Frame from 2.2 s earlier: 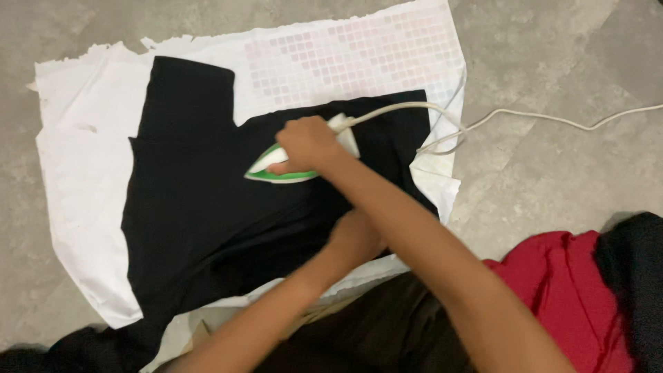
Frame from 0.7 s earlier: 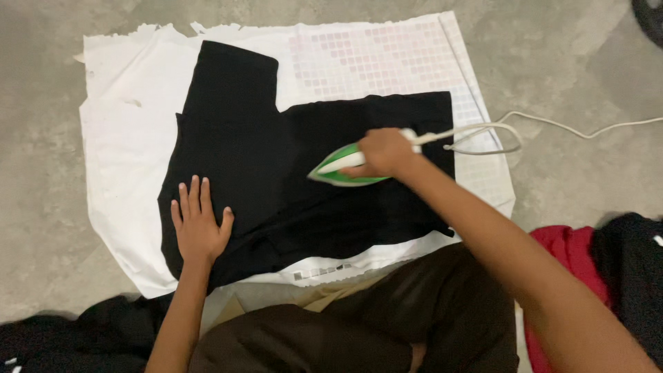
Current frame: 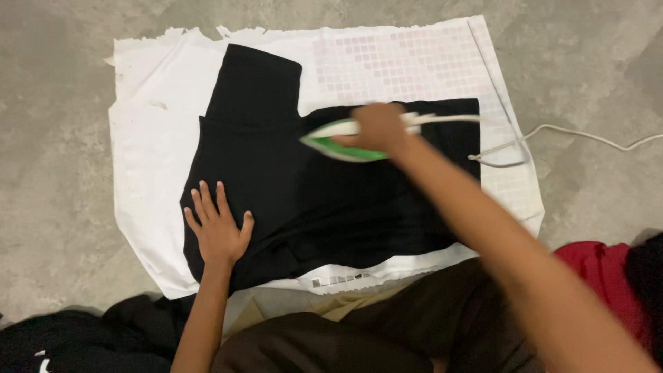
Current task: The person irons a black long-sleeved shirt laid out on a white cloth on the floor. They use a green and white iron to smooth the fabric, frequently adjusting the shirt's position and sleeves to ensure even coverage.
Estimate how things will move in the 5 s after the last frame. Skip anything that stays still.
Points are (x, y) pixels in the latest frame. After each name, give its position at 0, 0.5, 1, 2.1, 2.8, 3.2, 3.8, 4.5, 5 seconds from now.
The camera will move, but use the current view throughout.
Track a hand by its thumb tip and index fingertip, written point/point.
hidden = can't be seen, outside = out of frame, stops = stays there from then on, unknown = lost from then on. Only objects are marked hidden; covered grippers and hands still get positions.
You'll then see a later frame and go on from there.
green and white iron: (357, 138) (316, 162) (438, 146) (451, 146) (449, 149) (471, 152) (513, 173) (527, 168) (519, 167)
black shirt: (314, 186) (314, 186) (314, 186) (330, 184) (317, 195) (318, 190) (314, 187) (319, 174) (328, 175)
left hand: (250, 214)/(220, 184) (249, 216)/(218, 186) (251, 216)/(218, 185) (428, 241)/(438, 206) (375, 230)/(371, 234) (204, 178)/(183, 153) (178, 113)/(170, 117) (438, 141)/(439, 125) (460, 124)/(458, 127)
right hand: (333, 141)/(362, 129) (286, 176)/(304, 159) (421, 158)/(450, 146) (441, 134)/(468, 144) (445, 127)/(479, 162) (480, 132)/(497, 157) (537, 153)/(533, 198) (554, 158)/(546, 202) (545, 156)/(538, 199)

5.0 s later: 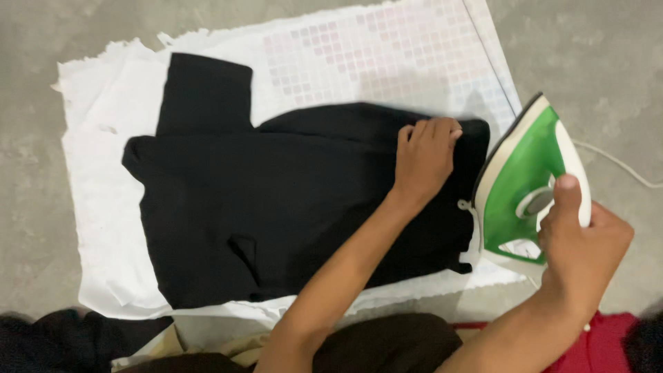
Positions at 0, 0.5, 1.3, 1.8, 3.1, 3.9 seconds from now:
green and white iron: (529, 189) (516, 189) (502, 192) (500, 185) (487, 183) (464, 194)
black shirt: (295, 202) (297, 186) (294, 182) (287, 175) (293, 181) (295, 186)
left hand: (457, 132)/(455, 134) (438, 88)/(442, 76) (134, 122)/(128, 126) (424, 95)/(419, 65) (255, 219)/(240, 198) (175, 235)/(178, 231)
right hand: (566, 175)/(554, 232) (550, 177)/(542, 234) (534, 180)/(520, 225) (532, 173)/(526, 226) (505, 166)/(516, 182) (481, 173)/(496, 194)

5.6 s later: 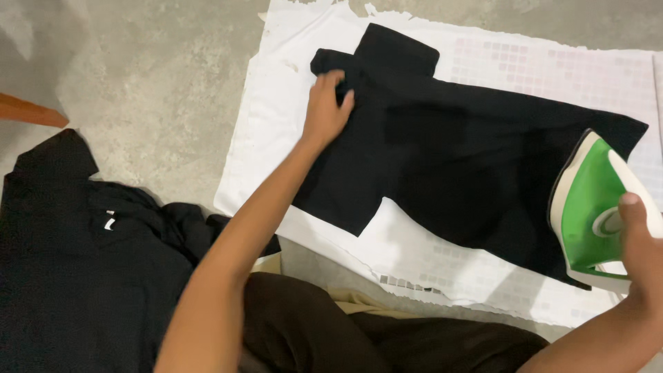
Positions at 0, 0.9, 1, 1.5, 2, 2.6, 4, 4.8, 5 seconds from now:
green and white iron: (601, 211) (362, 181) (360, 165) (359, 166) (356, 170) (345, 211) (355, 199) (344, 190) (353, 176)
left hand: (352, 95)/(347, 80) (319, 229)/(330, 210) (319, 230)/(330, 211) (320, 230)/(329, 213) (320, 229)/(330, 211) (299, 218)/(281, 182) (303, 234)/(317, 212) stops
right hand: (629, 196)/(623, 206) (349, 161)/(379, 167) (349, 147)/(377, 155) (349, 148)/(374, 157) (344, 153)/(372, 162) (324, 207)/(356, 203) (340, 184)/(371, 192) (326, 172)/(360, 179) (336, 157)/(368, 166)

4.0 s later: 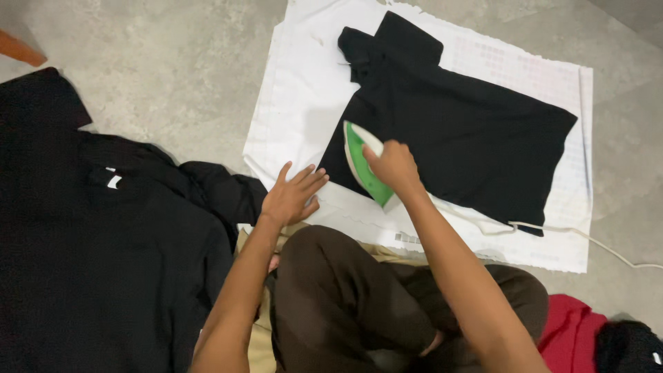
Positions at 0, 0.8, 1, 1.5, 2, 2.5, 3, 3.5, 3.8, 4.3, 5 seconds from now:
green and white iron: (371, 164) (362, 155) (369, 143) (382, 178) (529, 182) (567, 188) (583, 200) (642, 222) (621, 212) (523, 180) (368, 132)
black shirt: (445, 137) (445, 137) (445, 137) (445, 137) (453, 135) (456, 136) (451, 135) (416, 133) (409, 133) (446, 137) (438, 131)
left hand: (316, 198)/(330, 178) (314, 198)/(328, 179) (314, 198)/(327, 178) (313, 192)/(322, 179) (312, 165)/(320, 169) (307, 176)/(317, 171) (320, 232)/(298, 224) (513, 223)/(516, 226) (529, 230)/(528, 232) (373, 161)/(382, 127) (340, 168)/(323, 97)
right hand: (361, 149)/(382, 159) (351, 136)/(374, 146) (358, 123)/(381, 135) (370, 170)/(389, 176) (541, 175)/(538, 195) (589, 182)/(575, 206) (606, 196)/(588, 213) (654, 225)/(639, 248) (636, 217)/(621, 239) (526, 179)/(532, 192) (348, 121)/(372, 126)

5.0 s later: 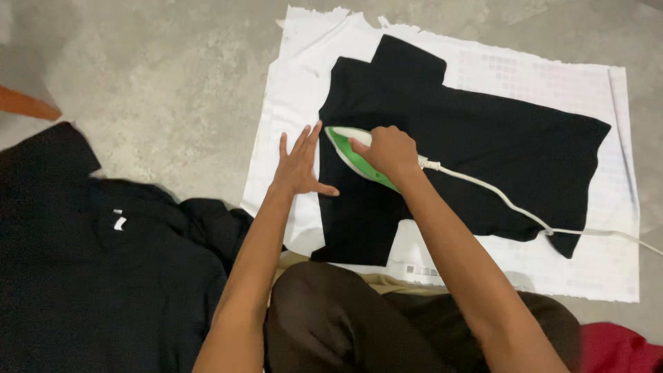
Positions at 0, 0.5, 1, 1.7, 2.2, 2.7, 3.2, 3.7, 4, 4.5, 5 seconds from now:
green and white iron: (368, 156) (383, 171) (520, 204) (540, 216) (468, 201) (540, 212) (593, 178) (546, 183) (460, 190) (474, 167) (426, 180)
left hand: (340, 196)/(319, 123) (338, 196)/(323, 126) (348, 194)/(334, 122) (353, 202)/(337, 129) (354, 201)/(336, 130) (350, 202)/(332, 129) (547, 249)/(550, 251) (515, 277)/(516, 266) (348, 187)/(346, 138) (355, 203)/(341, 134) (351, 204)/(341, 135)
right hand: (345, 146)/(373, 149) (364, 164)/(389, 165) (505, 202)/(524, 212) (525, 210)/(545, 223) (443, 200)/(474, 209) (517, 212)/(549, 224) (568, 169)/(597, 186) (528, 182)/(542, 185) (435, 195)/(452, 190) (460, 147)/(480, 164) (406, 171)/(427, 176)

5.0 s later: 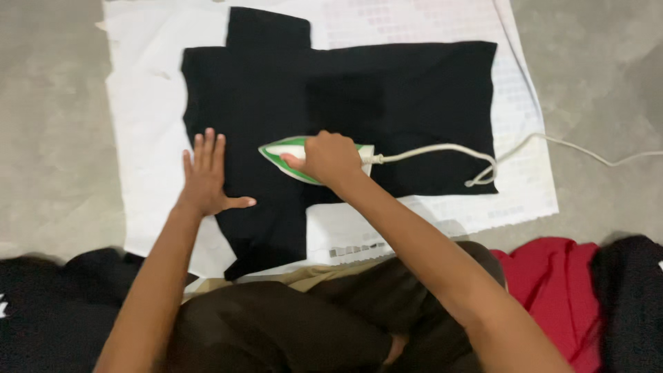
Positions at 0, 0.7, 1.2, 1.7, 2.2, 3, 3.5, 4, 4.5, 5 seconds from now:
green and white iron: (316, 160) (367, 170) (407, 171) (448, 130) (320, 136) (309, 120) (295, 121) (448, 120) (414, 142) (306, 131)
right hand: (288, 158)/(319, 154) (348, 183)/(376, 175) (387, 188)/(410, 177) (429, 116)/(460, 126) (296, 131)/(326, 134) (284, 108)/(320, 111) (263, 115)/(294, 116) (429, 109)/(454, 120) (397, 145)/(425, 145) (277, 127)/(313, 125)

